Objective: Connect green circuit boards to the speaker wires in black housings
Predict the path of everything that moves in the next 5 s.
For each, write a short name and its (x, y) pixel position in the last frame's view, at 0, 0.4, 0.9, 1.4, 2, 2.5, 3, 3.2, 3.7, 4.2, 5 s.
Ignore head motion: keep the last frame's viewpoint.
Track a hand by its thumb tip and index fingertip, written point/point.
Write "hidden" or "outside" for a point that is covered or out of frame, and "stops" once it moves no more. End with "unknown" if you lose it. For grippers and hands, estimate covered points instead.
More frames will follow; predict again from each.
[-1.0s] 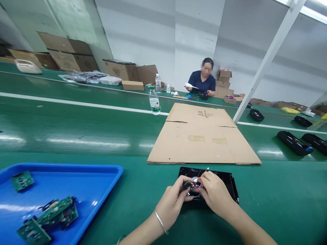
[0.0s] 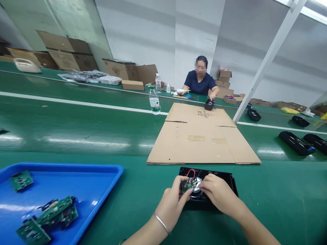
black speaker housing: (208, 188) (208, 188) (208, 188) (208, 188) (246, 196) (301, 190) stops
black speaker housing: (209, 104) (209, 104) (209, 104) (209, 104) (209, 104) (209, 104) (208, 128) (207, 143) (197, 195) (197, 184) (197, 184)
green circuit board: (189, 184) (191, 187) (192, 188) (189, 186) (233, 190) (295, 180) (295, 180) (295, 180) hidden hidden hidden
green circuit board: (54, 211) (54, 211) (54, 211) (54, 211) (54, 211) (54, 211) (54, 211) (54, 211) (54, 211) (43, 213) (182, 174)
left hand: (192, 188)/(189, 183) (193, 193)/(194, 187) (194, 192)/(196, 190) (194, 188)/(194, 185) (191, 186)/(187, 172) (198, 142)/(196, 132) (202, 142)/(199, 134) (200, 156)/(197, 152) (167, 172)/(167, 180) (55, 203)/(68, 189) (183, 172)/(183, 160)
right hand: (202, 186)/(199, 192) (201, 187)/(201, 193) (200, 187)/(198, 182) (198, 185)/(198, 185) (254, 209)/(252, 179) (248, 191)/(249, 180) (236, 197)/(236, 183) (238, 196)/(237, 183) (201, 205)/(197, 193) (192, 181)/(189, 176) (187, 179)/(183, 185)

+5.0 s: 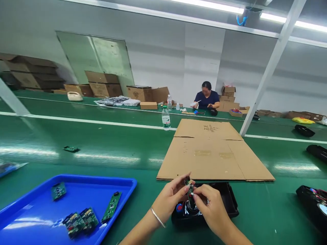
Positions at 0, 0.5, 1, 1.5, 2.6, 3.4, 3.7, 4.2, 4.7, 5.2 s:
green circuit board: (189, 186) (191, 187) (193, 192) (194, 193) (184, 201) (183, 191) (185, 190) (187, 191) (188, 192) (189, 193)
left hand: (191, 186)/(191, 175) (187, 195)/(183, 186) (189, 204)/(189, 198) (188, 202)/(189, 194) (189, 200)/(189, 192) (187, 198)/(186, 188) (187, 195)/(188, 186) (188, 197)/(192, 188) (188, 198)/(194, 190) (187, 197)/(195, 192)
right hand: (194, 195)/(191, 201) (197, 195)/(196, 205) (198, 199)/(199, 208) (199, 201)/(200, 209) (206, 227)/(207, 218) (199, 203)/(193, 201) (196, 198)/(193, 199) (195, 196)/(193, 201) (196, 196)/(195, 203) (196, 198)/(193, 194)

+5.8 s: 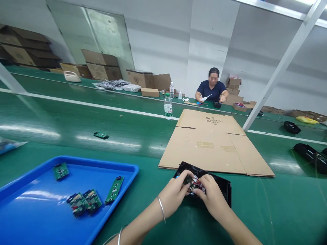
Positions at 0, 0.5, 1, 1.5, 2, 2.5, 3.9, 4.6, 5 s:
black speaker housing: (203, 184) (203, 184) (203, 184) (203, 184) (203, 184) (203, 184) (246, 207) outside outside
green circuit board: (191, 184) (182, 177) (185, 178) (190, 181) (193, 184) (193, 184) (227, 191) outside outside
left hand: (189, 183)/(194, 180) (185, 178)/(186, 174) (187, 178)/(185, 173) (192, 180)/(190, 176) (195, 186)/(198, 181) (193, 184)/(197, 184) (192, 193)/(194, 180) (195, 191)/(196, 180) (182, 159)/(181, 164)
right hand: (196, 188)/(196, 185) (203, 180)/(200, 183) (201, 183)/(199, 185) (199, 185)/(198, 191) (202, 183)/(201, 191) (198, 185)/(197, 180) (248, 228)/(240, 188) (239, 181)/(242, 170) (213, 172)/(214, 165)

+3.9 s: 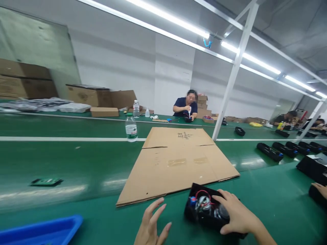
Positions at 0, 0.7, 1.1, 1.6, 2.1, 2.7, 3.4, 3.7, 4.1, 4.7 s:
black speaker housing: (214, 211) (277, 193) stops
black speaker housing: (188, 119) (188, 119) (188, 119) (188, 119) (188, 119) (188, 119) (172, 160) (168, 186) (197, 218) (197, 220)
green circuit board: (201, 203) (272, 181) stops
green circuit board: (46, 182) (46, 182) (46, 182) hidden hidden (152, 171) (149, 169) (151, 173) (149, 181) (158, 194)
left hand: (164, 222)/(165, 205) (169, 219)/(171, 204) (151, 186)/(151, 192) unknown
right hand: (225, 235)/(214, 196) (214, 189)/(215, 178) (189, 189)/(190, 180) (189, 191)/(188, 182) (189, 191)/(188, 182) (188, 182)/(190, 179) (166, 184)/(165, 171) (182, 193)/(174, 189) outside/(183, 234) (176, 190)/(174, 189)

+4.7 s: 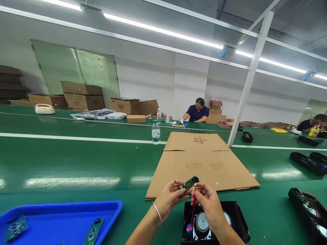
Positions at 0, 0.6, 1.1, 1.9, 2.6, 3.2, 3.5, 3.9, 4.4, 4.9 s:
green circuit board: (189, 184) (196, 185) (199, 188) (199, 187) (203, 187) (202, 194) (198, 203) (189, 202) (206, 214) (199, 202)
left hand: (188, 189)/(182, 186) (195, 192)/(191, 183) (198, 198)/(197, 190) (198, 198)/(198, 191) (200, 199)/(200, 193) (194, 205)/(195, 205) (190, 218)/(197, 197) (191, 220)/(191, 204) (211, 228)/(206, 216) (204, 210)/(199, 201)
right hand: (195, 190)/(192, 189) (201, 191)/(196, 197) (202, 192)/(198, 201) (202, 192)/(201, 181) (203, 193)/(202, 181) (200, 201)/(201, 193) (195, 208)/(194, 196) (216, 203)/(215, 203) (225, 220)/(215, 223) (205, 217)/(201, 219)

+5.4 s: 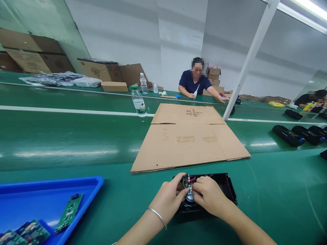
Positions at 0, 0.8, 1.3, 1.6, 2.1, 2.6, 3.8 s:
left hand: (189, 189)/(191, 179) (187, 189)/(195, 184) (188, 186)/(184, 183) (187, 184)/(187, 181) (187, 184)/(186, 179) (186, 187)/(190, 181) (187, 187)/(195, 182)
right hand: (193, 191)/(194, 197) (194, 190)/(193, 190) (199, 183)/(197, 184) (197, 186)/(193, 188) (195, 186)/(191, 190) (194, 188)/(194, 193) (196, 186)/(197, 194)

